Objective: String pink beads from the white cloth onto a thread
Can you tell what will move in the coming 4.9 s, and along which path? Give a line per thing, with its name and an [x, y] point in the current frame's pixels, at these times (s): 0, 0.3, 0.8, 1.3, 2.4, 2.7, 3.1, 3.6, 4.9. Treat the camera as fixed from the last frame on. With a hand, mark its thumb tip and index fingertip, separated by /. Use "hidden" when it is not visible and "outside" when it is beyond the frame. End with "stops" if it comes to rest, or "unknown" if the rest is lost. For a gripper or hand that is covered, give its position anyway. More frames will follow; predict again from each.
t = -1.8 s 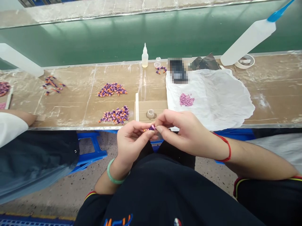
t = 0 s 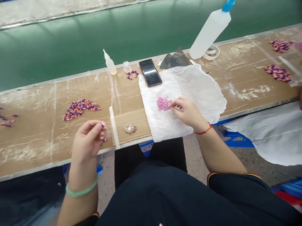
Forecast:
small purple and orange piece: [103, 126] [131, 141] [133, 141] [136, 145] [154, 148] [155, 150] [153, 145] [154, 149] [145, 151]
left hand: [105, 125]/[101, 126] [131, 141]/[129, 140] [133, 141]/[131, 141] [136, 141]/[136, 145] [156, 145]/[153, 142] [159, 146]/[155, 145] [157, 143]/[152, 145] [156, 145]/[151, 149] [142, 147]/[143, 154]
right hand: [172, 108]/[171, 110] [169, 111]/[168, 112] [169, 112]/[169, 114] [167, 112]/[166, 114] [158, 137]/[152, 142] [159, 141]/[157, 145] [154, 142]/[154, 143] [156, 144]/[159, 149] [147, 146]/[149, 150]

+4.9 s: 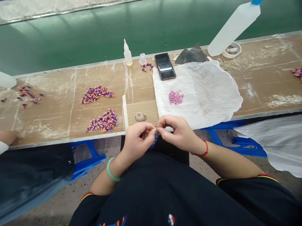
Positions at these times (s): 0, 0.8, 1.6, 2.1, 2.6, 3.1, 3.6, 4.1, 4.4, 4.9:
small purple and orange piece: [156, 133] [133, 131] [131, 129] [136, 133] [139, 133] [138, 129] hidden hidden hidden hidden
left hand: [154, 130]/[154, 136] [137, 133]/[135, 133] [134, 132]/[132, 130] [138, 137]/[135, 135] [141, 137]/[137, 135] [140, 132]/[138, 131] [107, 103]/[109, 102] [110, 98]/[112, 100] [111, 97]/[116, 99] [133, 118]/[133, 119]
right hand: [159, 129]/[160, 133] [144, 115]/[147, 117] [137, 129]/[141, 130] [142, 132]/[144, 136] [146, 132]/[148, 138] [145, 129]/[144, 134] [168, 105]/[167, 109] [180, 102]/[177, 105] [185, 103]/[181, 105] [188, 103]/[186, 104]

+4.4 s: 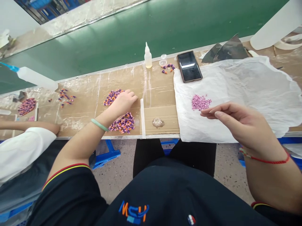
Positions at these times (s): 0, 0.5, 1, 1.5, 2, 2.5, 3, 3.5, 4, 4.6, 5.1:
small purple and orange piece: hidden [154, 122] [166, 139] [167, 142] [180, 138] hidden hidden hidden hidden hidden hidden
left hand: [130, 100]/[135, 102] [153, 124]/[152, 125] [167, 136]/[162, 139] [170, 141]/[165, 142] [183, 137]/[179, 141] [200, 134]/[196, 140] [202, 137]/[195, 142] [203, 146]/[181, 145] [182, 148]/[179, 156] [163, 144]/[162, 147] [141, 143]/[141, 140]
right hand: [216, 113]/[210, 114] [217, 109]/[215, 110] [216, 111]/[214, 111] [213, 110]/[212, 111] [208, 114]/[210, 118] [207, 130]/[206, 140] [211, 136]/[211, 145] [205, 154]/[194, 151] [194, 150]/[196, 157] [182, 146]/[184, 149] [164, 119]/[164, 121]

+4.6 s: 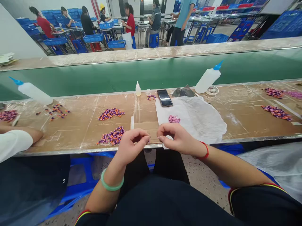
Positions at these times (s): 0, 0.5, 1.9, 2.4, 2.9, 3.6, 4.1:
small purple and orange piece: hidden hidden [143, 149] [156, 161] [160, 168] [156, 166] [153, 159]
left hand: [149, 137]/[149, 141] [132, 147]/[132, 146] [147, 153]/[144, 148] [160, 166]/[154, 160] [163, 174]/[158, 168] [164, 177]/[154, 167] [162, 184]/[148, 163]
right hand: [161, 138]/[162, 141] [150, 131]/[150, 132] [150, 150]/[154, 151] [163, 160]/[167, 167] [168, 166]/[172, 176] [167, 166]/[168, 178] [156, 156]/[155, 162]

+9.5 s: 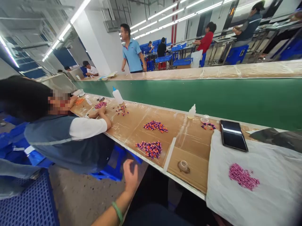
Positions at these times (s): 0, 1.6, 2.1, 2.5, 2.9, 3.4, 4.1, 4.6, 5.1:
small purple and orange piece: hidden hidden [177, 163] [184, 183] [176, 183] [181, 188] stops
left hand: [141, 169]/[142, 168] [153, 140]/[153, 141] [180, 162]/[176, 160] [189, 182]/[182, 176] [181, 183]/[174, 179] [185, 186]/[178, 184] [185, 186]/[178, 185] [184, 186]/[178, 186] [184, 186]/[179, 188]

